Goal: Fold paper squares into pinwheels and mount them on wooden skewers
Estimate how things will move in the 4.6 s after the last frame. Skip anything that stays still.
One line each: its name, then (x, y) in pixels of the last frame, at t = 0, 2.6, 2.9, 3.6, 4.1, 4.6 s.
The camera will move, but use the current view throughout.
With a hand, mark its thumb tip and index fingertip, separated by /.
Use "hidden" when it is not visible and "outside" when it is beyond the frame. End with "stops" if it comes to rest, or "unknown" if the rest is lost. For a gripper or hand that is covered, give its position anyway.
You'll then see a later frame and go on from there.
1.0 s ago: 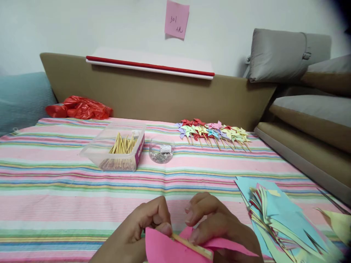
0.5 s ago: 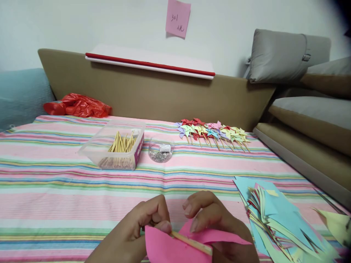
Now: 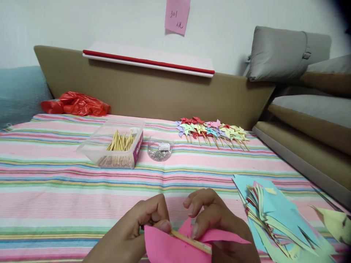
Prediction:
bright pink paper pinwheel on a skewer: (188, 242) (212, 125) stops
right hand: (197, 247)/(190, 241) (211, 132)/(214, 132) (236, 127)/(240, 128) (274, 212)/(274, 196) (274, 214)/(272, 200) (280, 212)/(276, 199)

